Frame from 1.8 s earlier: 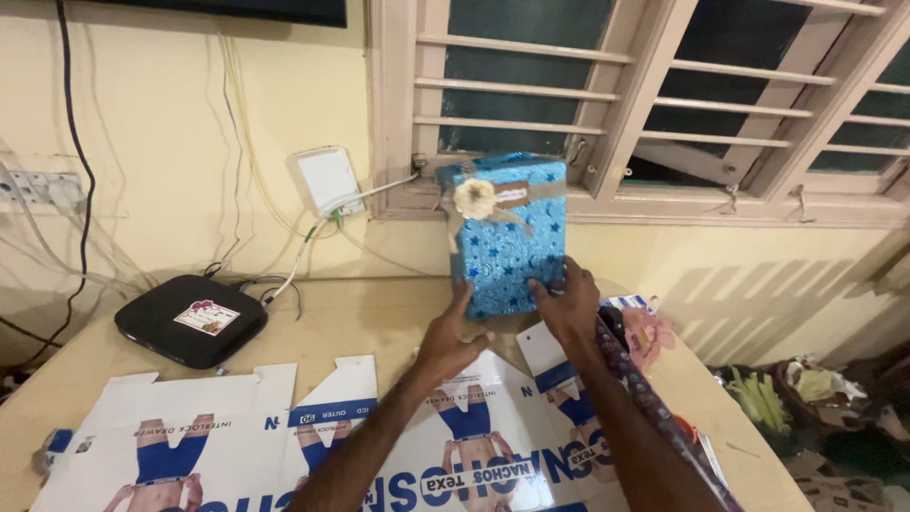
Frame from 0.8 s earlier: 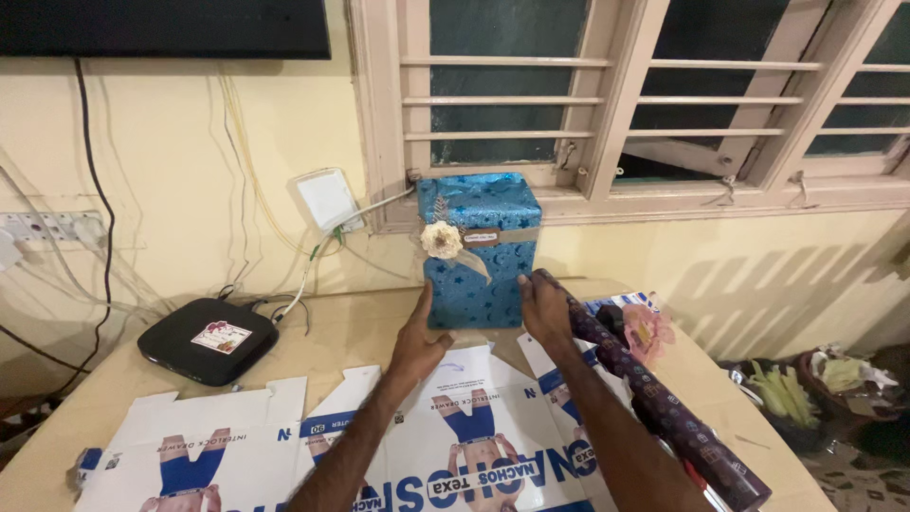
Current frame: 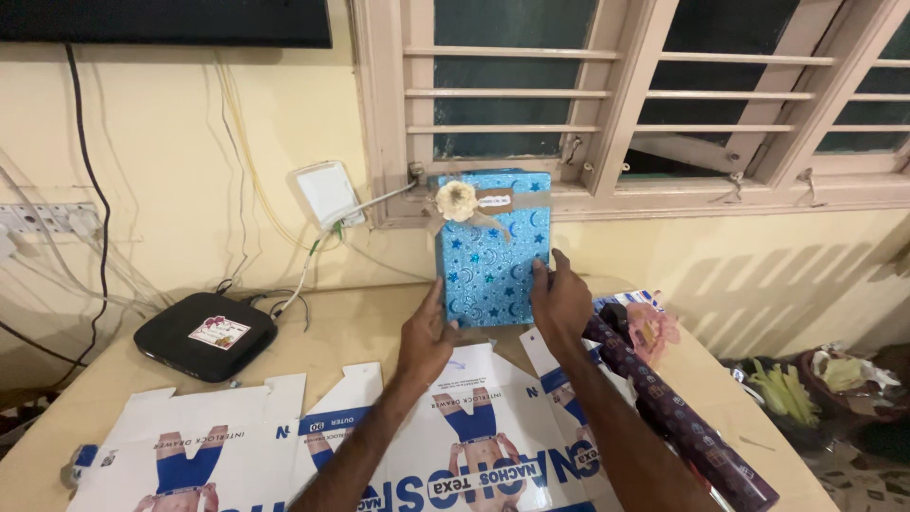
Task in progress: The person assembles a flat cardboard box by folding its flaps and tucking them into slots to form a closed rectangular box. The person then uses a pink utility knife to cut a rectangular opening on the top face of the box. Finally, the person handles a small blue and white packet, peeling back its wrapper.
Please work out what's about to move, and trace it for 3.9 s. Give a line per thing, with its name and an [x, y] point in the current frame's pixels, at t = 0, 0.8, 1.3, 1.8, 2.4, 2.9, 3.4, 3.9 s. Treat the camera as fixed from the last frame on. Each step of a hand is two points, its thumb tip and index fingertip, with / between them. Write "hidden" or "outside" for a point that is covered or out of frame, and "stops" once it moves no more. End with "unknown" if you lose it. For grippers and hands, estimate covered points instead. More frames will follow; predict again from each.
blue wrapped gift box with flower: [493, 250] [497, 248] [499, 251] [505, 253] [508, 257] [505, 267] stops
printed foldable cardboard box: [391, 448] [391, 448] [391, 448] [391, 448] [391, 448] [373, 489] outside outside
left hand: [454, 323]/[437, 278] [468, 334]/[433, 286] [465, 347]/[435, 296] [472, 353]/[448, 302] [466, 355]/[442, 309] [460, 449]/[447, 391] [422, 479]/[422, 441] outside/[162, 498]
right hand: [536, 262]/[554, 252] [530, 276]/[560, 244] [530, 281]/[564, 251] [539, 287]/[562, 253] [549, 298]/[577, 268] [564, 339]/[573, 316] [574, 443]/[589, 431] outside/[654, 503]

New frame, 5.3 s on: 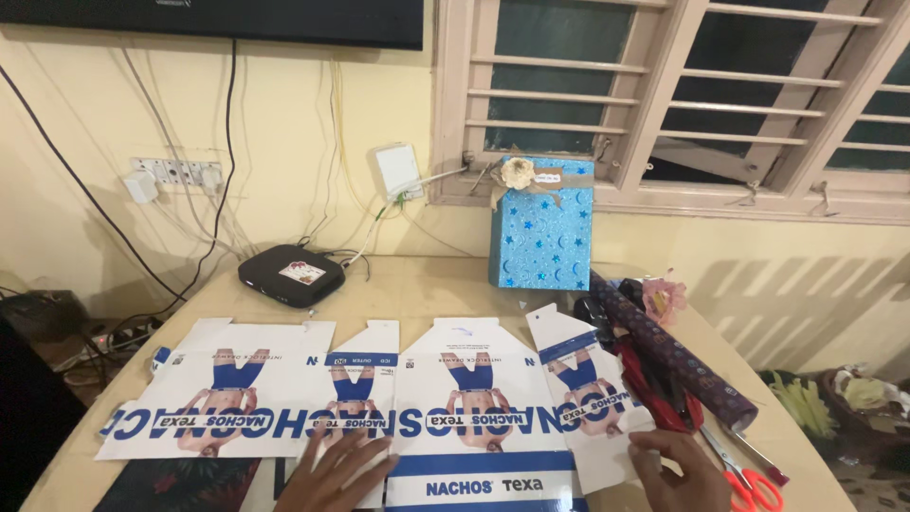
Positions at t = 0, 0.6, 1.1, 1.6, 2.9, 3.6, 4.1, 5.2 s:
printed foldable cardboard box: [398, 412] [412, 409] [402, 405] [405, 406] [388, 406] [372, 411] [373, 423] [370, 419]
left hand: [381, 504]/[384, 459] [393, 502]/[395, 495] [360, 391]/[348, 390] [381, 372]/[366, 370] [349, 384]/[342, 394] [315, 389]/[315, 404] [310, 401]/[311, 408] [165, 384]/[156, 394]
right hand: [636, 450]/[639, 438] [663, 460]/[667, 456] outside/[608, 511] [598, 503]/[600, 494] [574, 484]/[565, 462] [527, 495]/[519, 475] [526, 495]/[528, 504] [534, 484]/[546, 489]

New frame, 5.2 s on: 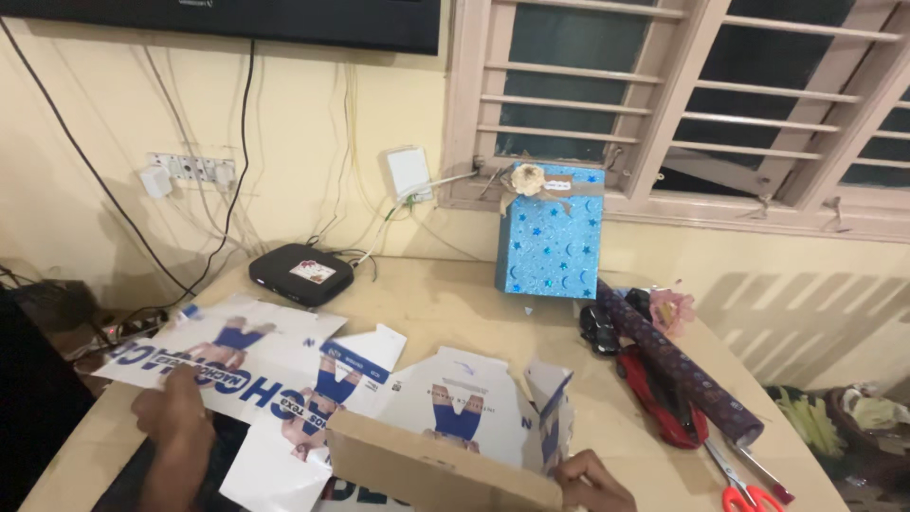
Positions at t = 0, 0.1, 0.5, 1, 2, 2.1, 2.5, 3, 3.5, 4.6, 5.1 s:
printed foldable cardboard box: [384, 412] [380, 413] [415, 376] [483, 382] [429, 382] [427, 385] [432, 402] [428, 374] [451, 367] stops
left hand: [190, 367]/[181, 376] [179, 373]/[172, 361] [272, 360]/[257, 340] [427, 333]/[423, 306] [295, 318]/[287, 307] [277, 349]/[256, 337] [292, 484]/[311, 419] [350, 406]/[349, 397] [400, 396]/[430, 375] [433, 401]/[411, 356] [430, 394]/[423, 369]
right hand: [546, 488]/[559, 494] [555, 494]/[568, 488] [605, 467]/[614, 455] [578, 475]/[584, 454] [583, 481]/[585, 464] [600, 481]/[600, 454] [629, 465]/[615, 443] [612, 419]/[606, 403] [604, 411]/[598, 383] [603, 406]/[610, 409] [601, 408]/[606, 410]

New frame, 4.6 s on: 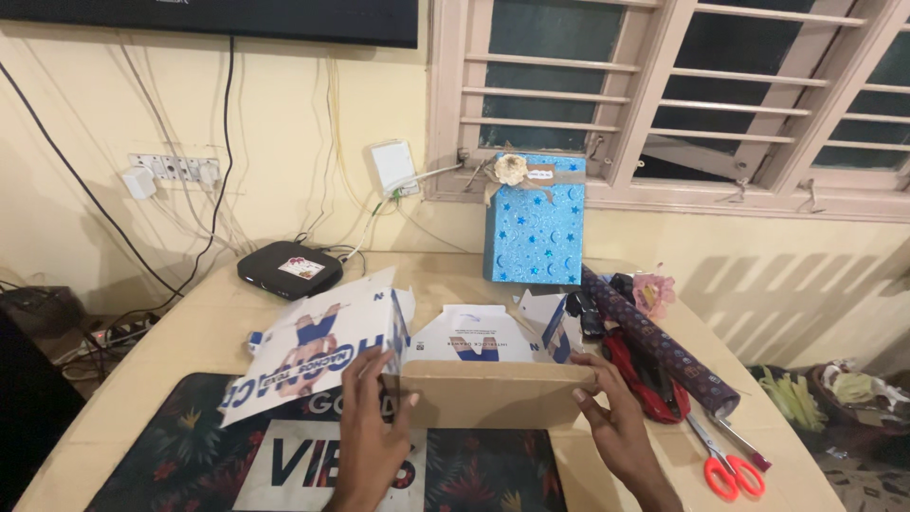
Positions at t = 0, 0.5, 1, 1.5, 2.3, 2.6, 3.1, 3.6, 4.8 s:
printed foldable cardboard box: [427, 358] [433, 359] [431, 350] [427, 351] [424, 396] [412, 406] [414, 349] [452, 349] [519, 343]
left hand: [411, 394]/[388, 351] [408, 387]/[400, 363] [394, 371]/[386, 343] [395, 389]/[407, 361] [405, 413]/[349, 389] [356, 385]/[341, 355] [366, 287]/[375, 278] [412, 295]/[426, 274] [443, 413]/[450, 404]
right hand: [576, 389]/[582, 392] [574, 391]/[579, 393] [558, 407]/[565, 391] [556, 410]/[563, 387] [594, 425]/[595, 416] [539, 481]/[547, 483] [490, 511]/[491, 477] [595, 396]/[568, 367] [626, 366]/[642, 339]

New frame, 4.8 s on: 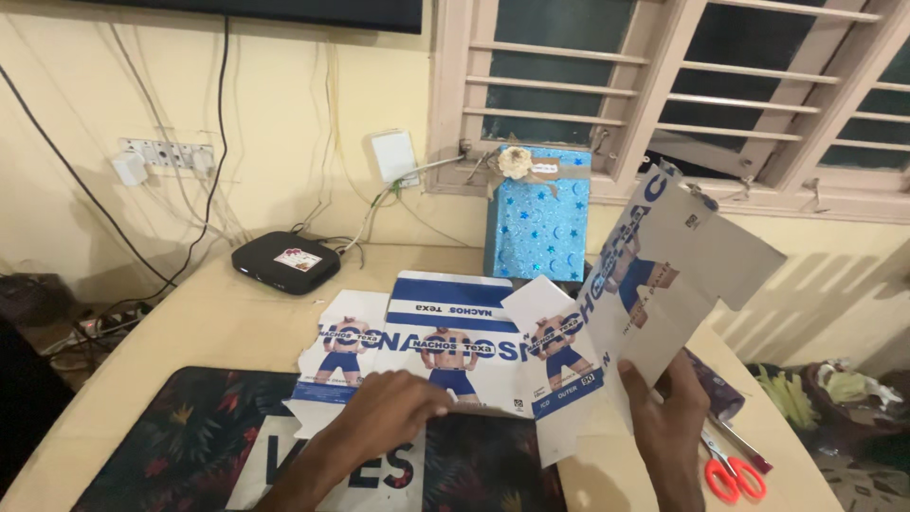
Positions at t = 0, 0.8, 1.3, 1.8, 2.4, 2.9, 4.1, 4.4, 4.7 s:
printed foldable cardboard box: [519, 341] [531, 354] [519, 338] [467, 346] [469, 333] [466, 339] [475, 332] [468, 331] [466, 329]
left hand: [440, 411]/[448, 402] [477, 398]/[489, 382] [493, 403]/[514, 383] [522, 416]/[530, 404] [488, 423]/[498, 389] [456, 395]/[468, 349] [445, 393]/[428, 348] [442, 381]/[436, 352] [448, 374]/[409, 343]
right hand: [627, 367]/[644, 339] [671, 370]/[658, 362] [606, 340]/[618, 323] [556, 376]/[536, 361] [591, 387]/[552, 334] [533, 399]/[539, 345] [533, 375]/[572, 346] [522, 375]/[564, 351] [516, 379]/[560, 356]

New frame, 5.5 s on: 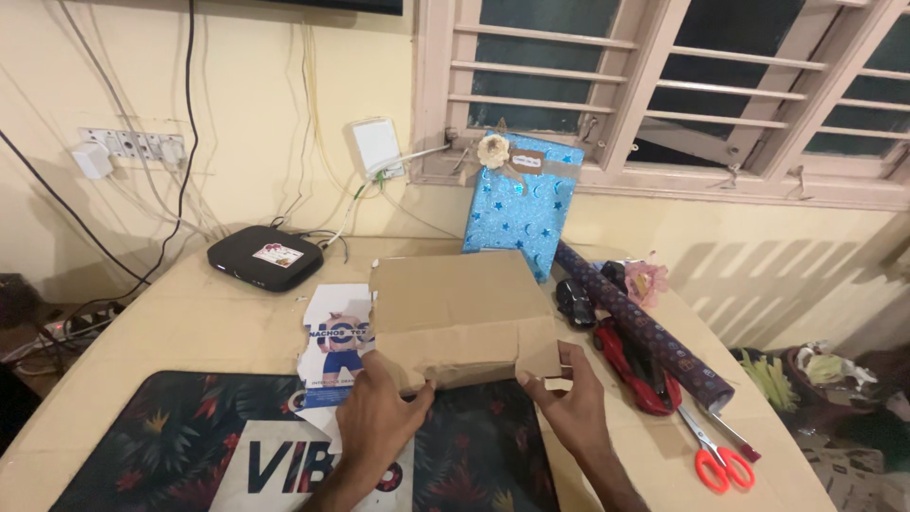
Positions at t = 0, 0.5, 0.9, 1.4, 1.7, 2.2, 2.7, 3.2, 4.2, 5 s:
left hand: [433, 386]/[380, 364] [442, 370]/[369, 329] [435, 372]/[456, 318] [434, 369]/[453, 323] [434, 387]/[459, 364] [455, 389]/[465, 357] [464, 412]/[481, 352] [383, 401]/[388, 326] [382, 325]/[363, 290] [335, 381]/[337, 337]
right hand: [521, 374]/[545, 346] [517, 378]/[549, 356] [544, 388]/[554, 352] [548, 382]/[539, 353] [546, 388]/[544, 345] [541, 382]/[543, 352] [523, 385]/[525, 346] [516, 391]/[535, 345] [528, 370]/[538, 351] [514, 365]/[520, 318]

